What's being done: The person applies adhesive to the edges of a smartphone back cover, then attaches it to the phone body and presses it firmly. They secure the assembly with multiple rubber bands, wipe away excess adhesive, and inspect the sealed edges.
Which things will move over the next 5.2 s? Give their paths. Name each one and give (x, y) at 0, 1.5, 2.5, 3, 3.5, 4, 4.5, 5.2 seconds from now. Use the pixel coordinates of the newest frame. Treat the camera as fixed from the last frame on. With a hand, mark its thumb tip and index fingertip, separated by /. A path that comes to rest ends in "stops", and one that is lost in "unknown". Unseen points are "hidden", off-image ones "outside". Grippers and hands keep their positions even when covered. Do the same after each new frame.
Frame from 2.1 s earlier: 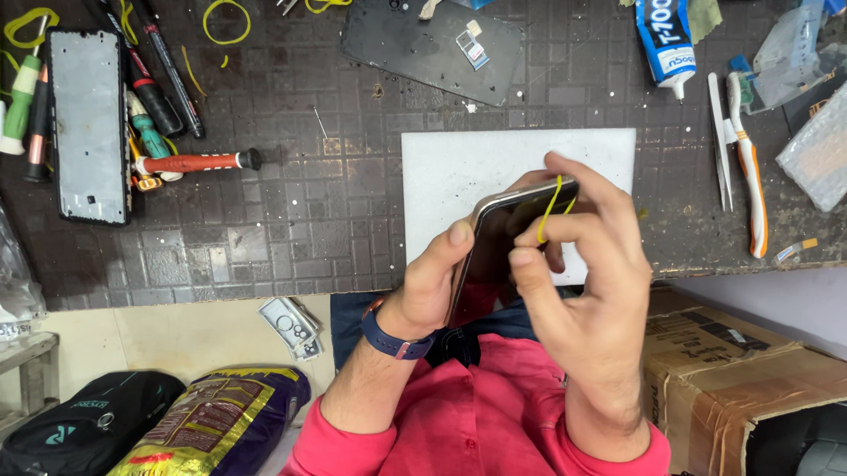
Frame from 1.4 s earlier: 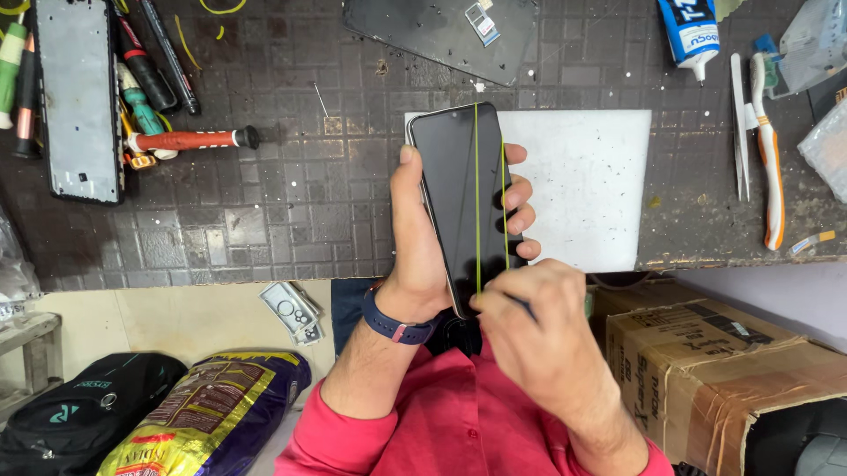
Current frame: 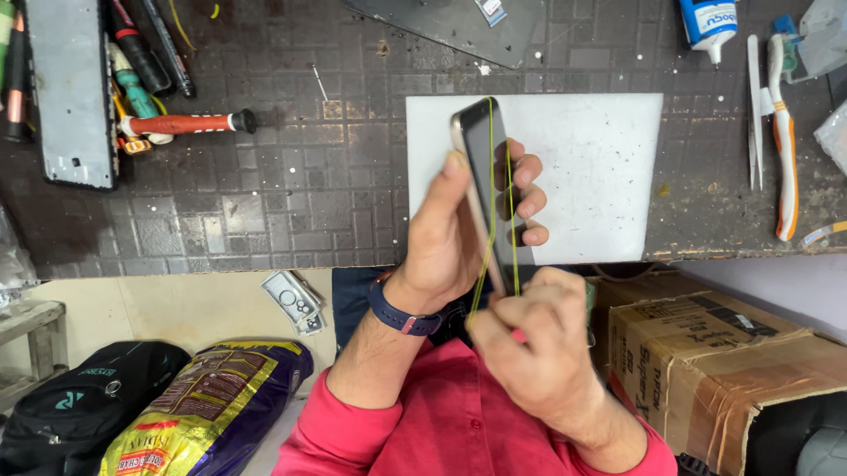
gold smartphone: (492, 198) (497, 229) (506, 228) (480, 216) (469, 206) (459, 183) (472, 183) (522, 188)
yellow rubber band: (495, 212) (500, 344) (556, 218) (515, 227) (512, 216) (504, 193) (512, 207) (525, 192)
left hand: (444, 159)/(515, 159) (440, 193)/(538, 146) (499, 201)/(535, 171) (445, 174)/(461, 134) (421, 169)/(433, 130) (389, 146)/(425, 101) (354, 134)/(448, 70) (472, 104)/(560, 92)
right hand: (485, 319)/(473, 311) (472, 370)/(502, 391) (562, 277)/(593, 290) (521, 301)/(531, 315) (538, 286)/(528, 287) (536, 300)/(566, 290) (551, 246)/(593, 198) (588, 255)/(592, 204)

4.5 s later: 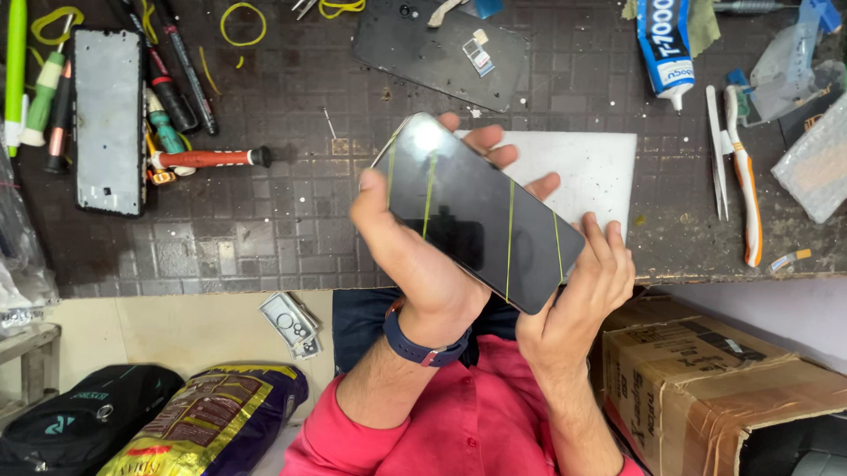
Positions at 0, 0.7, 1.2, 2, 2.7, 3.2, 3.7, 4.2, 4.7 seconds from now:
gold smartphone: (474, 214) (518, 218) (527, 233) (527, 220) (521, 240) (514, 261) (513, 260) (529, 222) (524, 242)
yellow rubber band: (510, 235) (521, 222) (526, 247) (527, 243) (520, 258) (506, 269) (509, 268) (528, 229) (523, 261)
yellow rubber band: (242, 24) (242, 24) (242, 24) (242, 24) (242, 24) (242, 24) (217, 36) (555, 104) (477, 160)
tangled yellow rubber band: (341, 7) (341, 7) (341, 7) outside hidden hidden hidden (356, 15) (356, 15)
left hand: (374, 173)/(455, 120) (473, 146)/(550, 136) (491, 147)/(530, 136) (492, 145)/(519, 134) (493, 159)/(524, 138) (511, 163)/(553, 156) (509, 155)/(562, 153) (487, 144)/(571, 154) (462, 142)/(510, 132)
right hand: (545, 271)/(581, 227) (578, 279)/(580, 233) (410, 55)/(407, 32) outside (337, 1)/outside (281, 19)/(267, 19) (245, 13)/outside (551, 105)/(556, 94) (499, 167)/(494, 159)

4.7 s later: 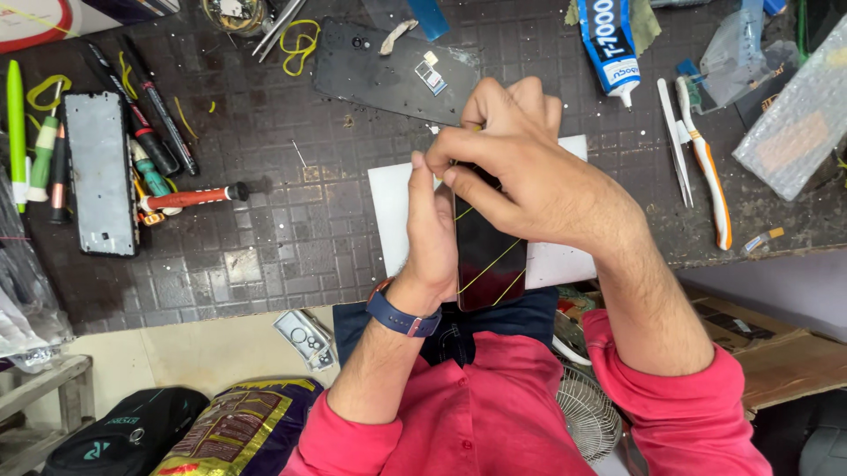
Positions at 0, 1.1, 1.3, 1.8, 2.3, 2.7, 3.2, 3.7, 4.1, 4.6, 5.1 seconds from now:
gold smartphone: (491, 245) (473, 221) (479, 224) (445, 255) (417, 258) (437, 257) (482, 239) (470, 229) (469, 232) (499, 239) (463, 238)
yellow rubber band: (491, 263) (482, 256) (485, 261) (444, 254) (420, 263) (438, 262) (483, 249) (470, 236) (470, 238) (495, 249) (468, 240)
yellow rubber band: (439, 169) (541, 226) (531, 226) (482, 265) (433, 284) (442, 285) (472, 274) (565, 262) (495, 259) (500, 264) (472, 284)
left hand: (417, 156)/(467, 139) (388, 151)/(493, 148) (404, 148)/(500, 151) (412, 151)/(452, 196) (401, 147)/(436, 202) (418, 149)/(458, 197) (496, 206)/(524, 166) (455, 178)/(516, 151) (437, 177)/(518, 151) (520, 228)/(509, 143) (479, 232)/(517, 157)
right hand: (446, 179)/(441, 172) (665, 305)/(667, 306) (615, 302)/(625, 293) (463, 353)/(530, 304) (429, 322)/(463, 290) (442, 317)/(470, 302) (442, 322)/(487, 287) (665, 300)/(650, 287) (494, 346)/(551, 304) (470, 341)/(512, 322) (467, 334)/(500, 309)

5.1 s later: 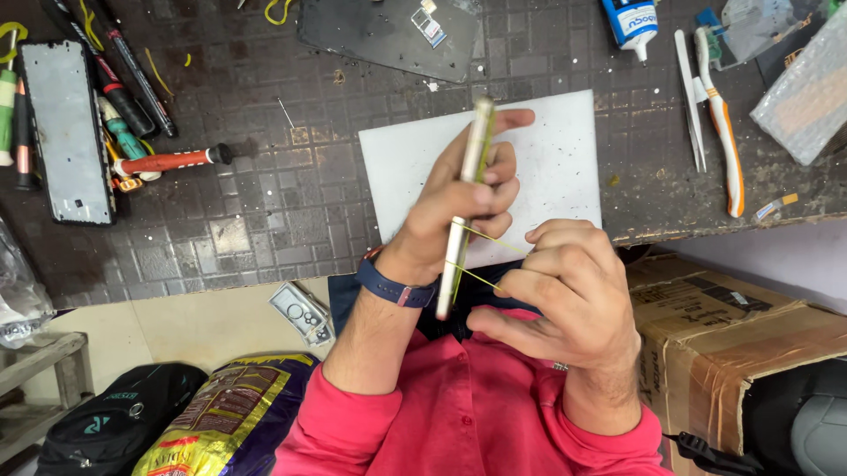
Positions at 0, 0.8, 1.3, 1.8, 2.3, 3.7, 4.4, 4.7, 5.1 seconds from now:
gold smartphone: (464, 209) (378, 192) (376, 194) (382, 194) (400, 202) (492, 235) (551, 217) (569, 224) (585, 224)
yellow rubber band: (470, 212) (380, 231) (380, 234) (385, 236) (413, 248) (494, 229) (558, 252) (578, 263) (590, 260)
yellow rubber band: (474, 259) (390, 228) (387, 231) (391, 232) (408, 245) (502, 254) (552, 199) (568, 198) (586, 201)
left hand: (483, 202)/(526, 119) (322, 163)/(420, 88) (316, 171)/(411, 92) (320, 167)/(424, 84) (346, 188)/(472, 73) (452, 212)/(505, 134) (532, 227)/(518, 135) (502, 169)/(548, 139) (534, 177)/(551, 134)
right hand: (467, 313)/(504, 287) (457, 294)/(453, 290) (450, 306)/(441, 294) (458, 298)/(431, 286) (478, 312)/(487, 289) (549, 275)/(508, 236) (567, 286)/(562, 238) (602, 281)/(580, 237) (623, 267)/(595, 232)

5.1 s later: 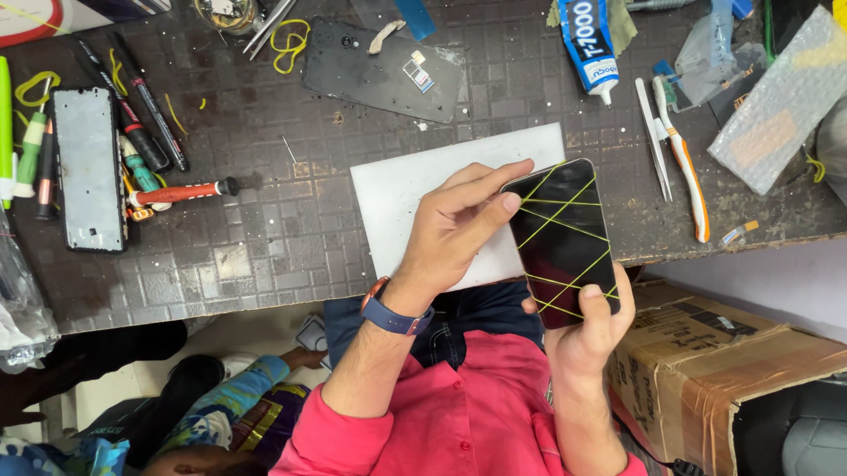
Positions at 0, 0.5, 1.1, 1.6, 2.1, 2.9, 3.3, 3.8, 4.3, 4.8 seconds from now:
gold smartphone: (562, 243) (530, 238) (476, 226) (489, 252) (481, 261) (488, 245) (462, 214) (449, 220) (411, 241) (437, 263)
yellow rubber band: (572, 278) (541, 265) (477, 238) (488, 272) (480, 275) (487, 255) (469, 252) (450, 257) (416, 244) (441, 259)
yellow rubber band: (562, 222) (563, 297) (618, 285) (482, 172) (468, 176) (483, 186) (467, 203) (521, 246) (443, 259) (435, 286)
left hand: (513, 201)/(527, 164) (526, 221)/(541, 172) (436, 173)/(522, 167) (462, 170)/(531, 195) (459, 171)/(525, 198) (444, 165)/(536, 198) (392, 140)/(497, 143) (380, 141)/(455, 123) (395, 147)/(425, 172) (437, 153)/(460, 213)
right hand: (600, 282)/(575, 252) (595, 283)/(556, 246) (628, 267)/(598, 238) (484, 181)/(476, 155) (485, 246)/(468, 224) (494, 205)/(490, 172) (492, 263)/(519, 247) (593, 304)/(628, 306) (419, 356)/(479, 300) (423, 313)/(447, 309)

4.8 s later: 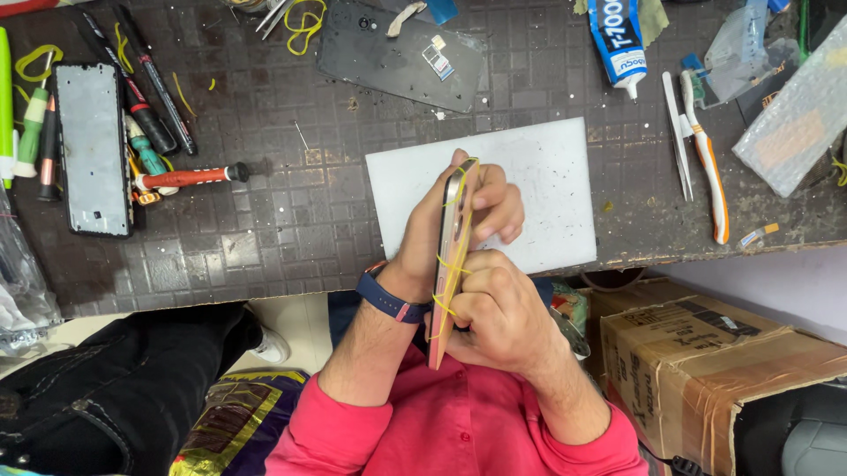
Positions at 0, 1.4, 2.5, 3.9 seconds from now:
gold smartphone: (451, 262) (462, 239) (485, 240) (407, 209)
yellow rubber band: (457, 258) (462, 237) (476, 257) (405, 239)
yellow rubber band: (447, 284) (483, 264) (466, 306) (413, 245)
left hand: (457, 149)/(478, 212) (431, 163)/(527, 139) (512, 224)/(525, 162) (359, 162)/(458, 133)
right hand: (434, 310)/(460, 309) (479, 356)/(542, 311) (446, 334)/(486, 317) (448, 285)/(439, 286)

